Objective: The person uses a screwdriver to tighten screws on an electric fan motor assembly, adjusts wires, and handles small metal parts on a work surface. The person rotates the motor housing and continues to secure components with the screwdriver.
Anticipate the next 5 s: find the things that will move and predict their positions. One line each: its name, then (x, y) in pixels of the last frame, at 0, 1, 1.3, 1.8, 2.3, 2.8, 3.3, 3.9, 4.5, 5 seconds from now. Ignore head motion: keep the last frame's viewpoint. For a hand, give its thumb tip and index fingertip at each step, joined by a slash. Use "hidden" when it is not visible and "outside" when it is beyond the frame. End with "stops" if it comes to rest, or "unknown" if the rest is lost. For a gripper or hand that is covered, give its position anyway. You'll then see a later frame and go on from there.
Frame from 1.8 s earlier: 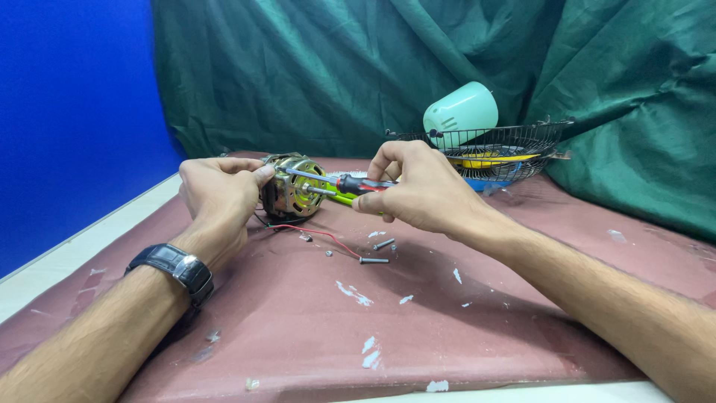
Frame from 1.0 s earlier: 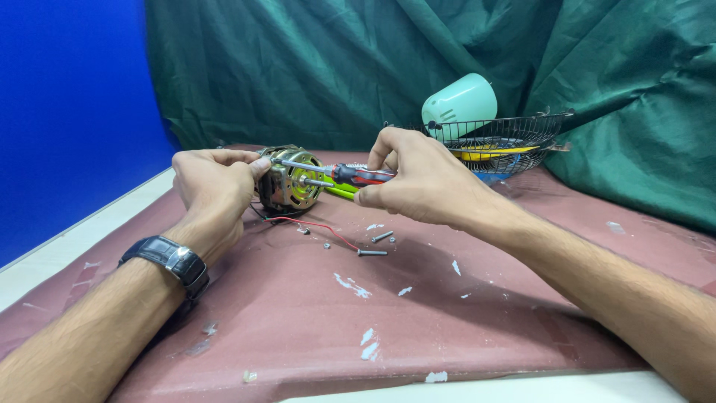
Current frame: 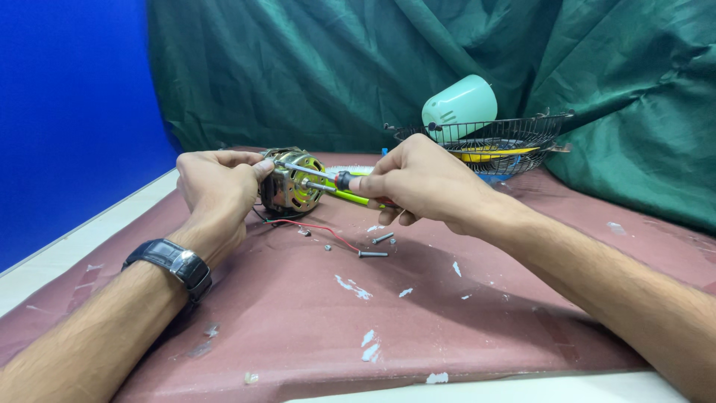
right hand: (349, 187)/(362, 201) (360, 182)/(380, 183) (370, 193)/(380, 178) (355, 202)/(365, 198) (353, 183)/(365, 190) (353, 174)/(355, 195) (361, 192)/(370, 191) (340, 198)/(369, 182) (357, 203)/(385, 166) (348, 193)/(377, 191)

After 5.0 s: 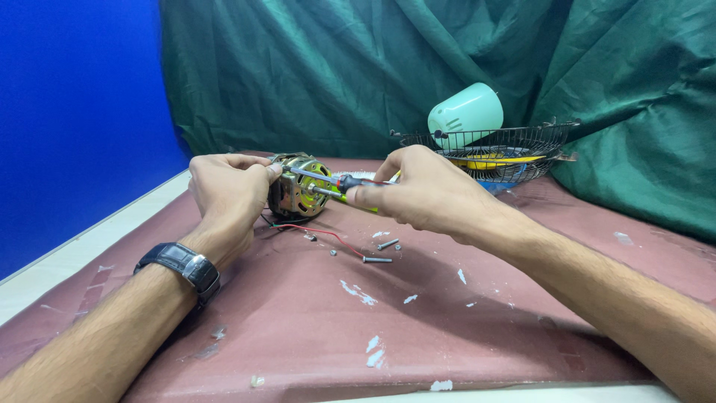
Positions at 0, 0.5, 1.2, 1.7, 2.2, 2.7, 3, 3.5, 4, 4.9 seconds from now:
right hand: (355, 199)/(383, 197) (354, 212)/(387, 182) (362, 189)/(380, 190) (356, 188)/(389, 201) (359, 184)/(381, 194) (358, 181)/(385, 195) (353, 183)/(376, 175) (358, 198)/(382, 183) (349, 196)/(364, 192) (350, 186)/(370, 208)

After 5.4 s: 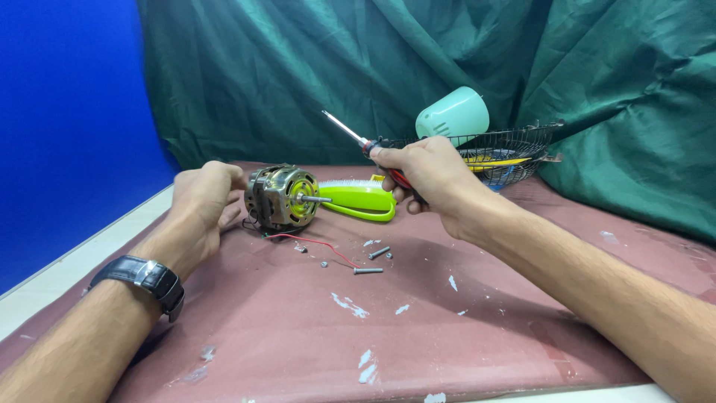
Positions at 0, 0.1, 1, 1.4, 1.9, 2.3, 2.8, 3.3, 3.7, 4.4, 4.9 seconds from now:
red and black screwdriver: (376, 152) (376, 158) (353, 171) (393, 137) (401, 151) (399, 158) (400, 162) (394, 168) (377, 164) (365, 195) (367, 201)
metal fan motor with wires: (281, 199) (280, 199) (291, 195) (304, 165) (310, 174) (310, 177) (313, 185) (318, 199) stops
left hand: (241, 180)/(245, 180) (255, 189)/(256, 182) (303, 219)/(277, 176) (332, 191)/(250, 111) (312, 211)/(267, 122) (314, 207)/(288, 149) (296, 230)/(290, 151) (292, 239)/(312, 174) (303, 225)/(319, 167) (310, 228)/(297, 180) (316, 221)/(320, 189)
right hand: (373, 151)/(381, 179) (374, 158)/(377, 186) (333, 201)/(336, 192) (362, 158)/(365, 157) (365, 163)/(362, 168) (366, 164)/(361, 170) (372, 170)/(369, 176) (367, 179)/(364, 185) (364, 191)/(373, 195) (368, 246)/(360, 229) (387, 265)/(381, 249)

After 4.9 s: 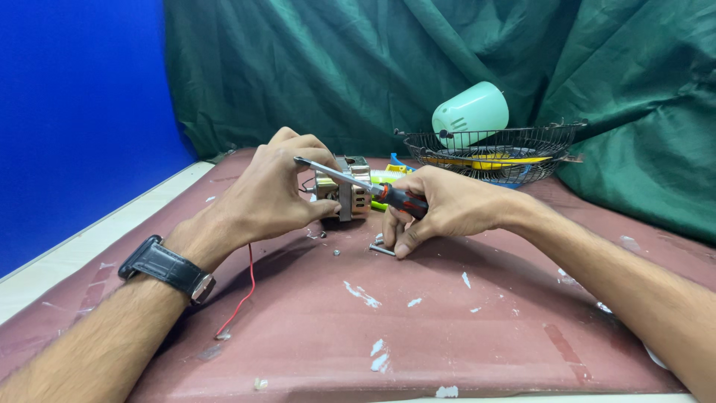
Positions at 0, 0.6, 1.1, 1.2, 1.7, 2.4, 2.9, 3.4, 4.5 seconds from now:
red and black screwdriver: (385, 194) (389, 193) (393, 154) (397, 154) (393, 183) (395, 255) stops
long silver bolt: (390, 241) (390, 241) (390, 241) (390, 241) (390, 241) (385, 241) (381, 241) (383, 174) (359, 176)
small silver nut: (400, 249) (398, 249) (352, 208) hidden hidden hidden hidden hidden hidden
left hand: (333, 210)/(339, 179) (341, 224)/(340, 212) (352, 223)/(352, 207) (355, 222)/(353, 205) (330, 185)/(331, 174) (309, 151)/(312, 148) (326, 171)/(324, 165) (328, 170)/(325, 163) (332, 176)/(331, 166)
right hand: (402, 259)/(397, 242) (406, 249)/(422, 226) (360, 200)/(378, 187) (359, 199)/(377, 191) (375, 164)/(389, 209) (387, 284)/(431, 254) (389, 241)/(371, 235) (382, 178)/(375, 163) (364, 179)/(364, 166)

